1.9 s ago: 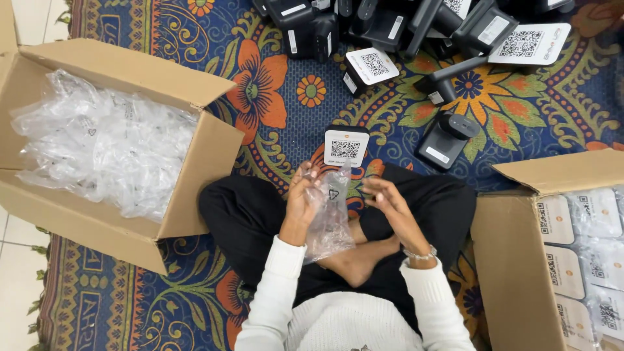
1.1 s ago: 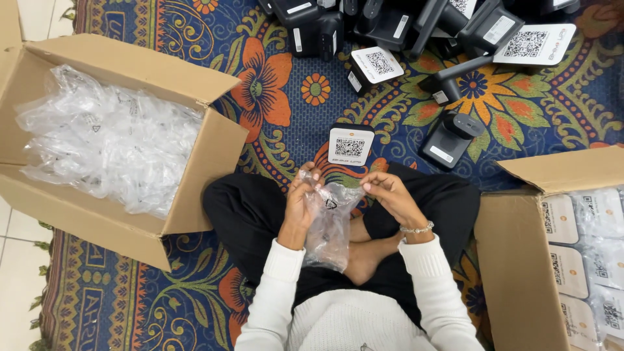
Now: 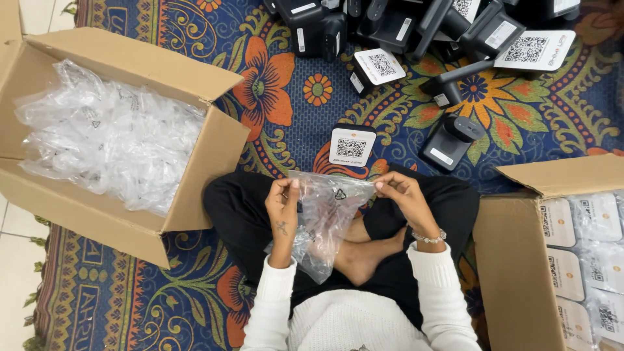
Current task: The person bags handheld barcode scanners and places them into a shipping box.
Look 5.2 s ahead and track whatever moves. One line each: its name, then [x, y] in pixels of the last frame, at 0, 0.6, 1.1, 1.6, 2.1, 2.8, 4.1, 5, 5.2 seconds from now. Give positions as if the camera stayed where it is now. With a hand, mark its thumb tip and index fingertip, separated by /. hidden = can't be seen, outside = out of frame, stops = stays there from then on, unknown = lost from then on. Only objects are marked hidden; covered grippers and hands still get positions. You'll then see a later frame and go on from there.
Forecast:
clear plastic bag: [325, 219] [347, 195] [342, 175] [357, 194] [344, 198] [364, 197] [345, 146] [336, 154] [333, 154]
left hand: [297, 184]/[298, 183] [308, 189]/[310, 181] [315, 196]/[326, 186] [331, 198]/[328, 186] [338, 177]/[332, 167] [368, 166]/[361, 146] [393, 107]/[391, 105] [373, 120]/[371, 115] [371, 113]/[367, 110]
right hand: [379, 184]/[375, 183] [399, 186]/[394, 178] [408, 183]/[403, 175] [404, 190]/[398, 176] [388, 201]/[386, 200] [395, 160]/[402, 158] [351, 201]/[411, 161] [364, 162]/[383, 121] [381, 171]/[394, 136]

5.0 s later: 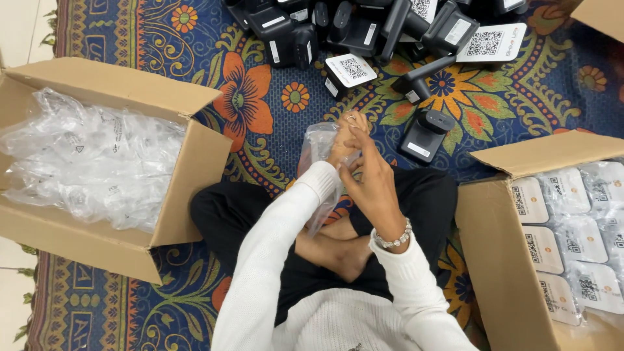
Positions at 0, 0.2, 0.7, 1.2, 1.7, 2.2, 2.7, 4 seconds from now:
clear plastic bag: [317, 161] [316, 160] [355, 164] [410, 186] [415, 199] [419, 198] [401, 201] [371, 261]
left hand: [350, 123]/[348, 118] [347, 116]/[343, 114] [315, 94]/[310, 95] [361, 126]/[356, 125] [395, 152]/[404, 138] [390, 154]/[381, 126] [359, 160]/[358, 159] [317, 205]/[314, 204]
right hand: [341, 167]/[354, 124] [360, 173]/[367, 138] [423, 177]/[424, 172] [494, 193]/[495, 199] [462, 236]/[469, 230] [420, 255]/[433, 245] [424, 253]/[442, 251] [416, 238]/[423, 229]

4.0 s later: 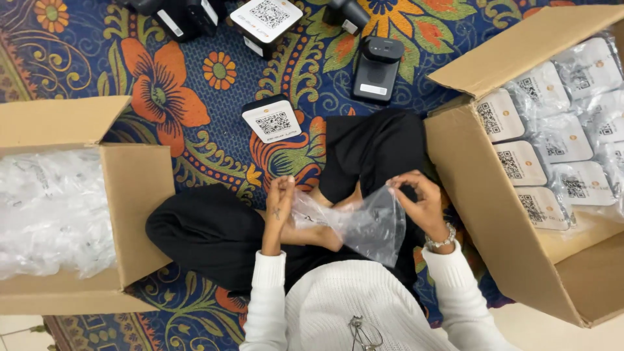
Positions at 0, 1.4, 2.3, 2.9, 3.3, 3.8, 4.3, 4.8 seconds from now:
clear plastic bag: [356, 222] [278, 204] [217, 216] [219, 187] [227, 211] [345, 199] [361, 239] [367, 240]
left hand: [290, 180]/[288, 178] [209, 217]/[207, 204] [159, 224]/[158, 195] [161, 194]/[158, 177] [180, 182]/[172, 167] [289, 177]/[289, 175] [308, 255]/[313, 256] [298, 255]/[314, 242]
right hand: [392, 189]/[396, 180] [348, 146]/[347, 135] [298, 213]/[299, 211] [300, 178]/[285, 173] [290, 240]/[292, 234] [413, 219]/[421, 207] [441, 220]/[441, 206] [452, 235]/[452, 222]

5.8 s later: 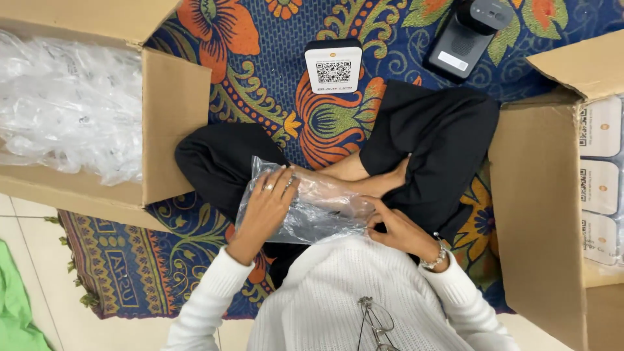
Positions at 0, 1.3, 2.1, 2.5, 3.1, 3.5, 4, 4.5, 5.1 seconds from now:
clear plastic bag: [307, 207] [306, 158] [300, 166] [292, 160] [279, 112] [265, 84] [252, 57] [287, 56] [313, 80]
black device with white QR code face: [333, 68] [333, 68] [333, 68] [333, 68] [333, 68] [333, 68] [346, 69] [456, 132] [400, 109]
left hand: [289, 195]/[294, 180] [251, 151]/[238, 135] [243, 126]/[242, 131] [211, 120]/[205, 120] [354, 118]/[338, 98] [307, 100]/[303, 94] [297, 82]/[288, 58] [352, 103]/[349, 70] [366, 142]/[374, 93]
right hand: [368, 235]/[361, 197] [334, 154]/[318, 144] [329, 206]/[333, 134] [329, 202]/[332, 126] [322, 127]/[314, 102] [335, 115]/[341, 112] [341, 61]/[352, 31] [461, 92]/[443, 85] [423, 90]/[407, 87]

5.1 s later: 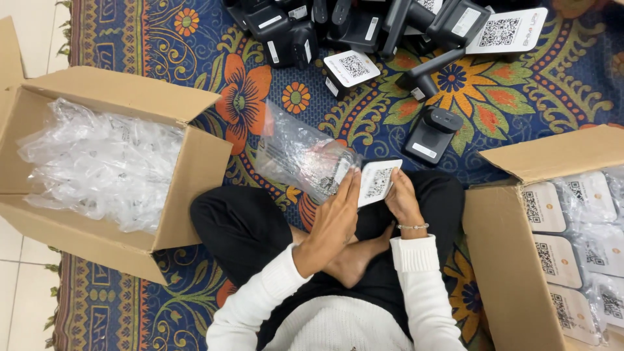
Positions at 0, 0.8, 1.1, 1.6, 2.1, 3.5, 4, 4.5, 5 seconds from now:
clear plastic bag: [304, 156] [329, 178] [343, 186] [350, 184] [363, 190] [361, 177] [360, 169] [360, 156] [363, 164]
black device with white QR code face: [378, 182] [349, 184] [339, 185] [346, 184] [350, 188] [360, 168] [360, 164] [359, 156] [363, 164]
left hand: [346, 207]/[352, 168] [399, 232]/[403, 210] [405, 237]/[410, 223] [380, 224]/[381, 207] [398, 234]/[394, 230] [377, 217]/[385, 199] [345, 188]/[346, 179] [330, 184]/[332, 166] [338, 172]/[332, 172]
right hand: [396, 167]/[383, 165] [379, 199]/[376, 184] [371, 207]/[369, 193] [363, 211]/[361, 201] [364, 199]/[371, 176] [369, 190]/[385, 178] [378, 188]/[394, 159] [395, 175]/[387, 152] [389, 171]/[400, 168]

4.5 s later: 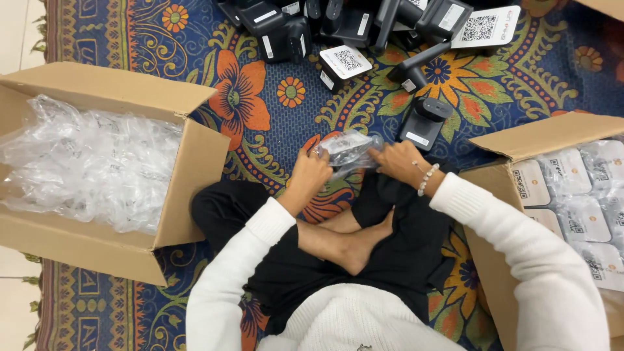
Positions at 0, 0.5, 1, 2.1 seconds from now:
clear plastic bag: [349, 153] [354, 160] [347, 168] [335, 172]
black device with white QR code face: [349, 152] [354, 160] [349, 166] [341, 170]
left hand: [322, 182]/[323, 164] [330, 169]/[324, 169] [335, 181]/[352, 158] [344, 188]/[328, 179]
right hand: [384, 170]/[376, 148] [378, 166]/[389, 163] [380, 176]/[361, 156] [353, 202]/[357, 190]

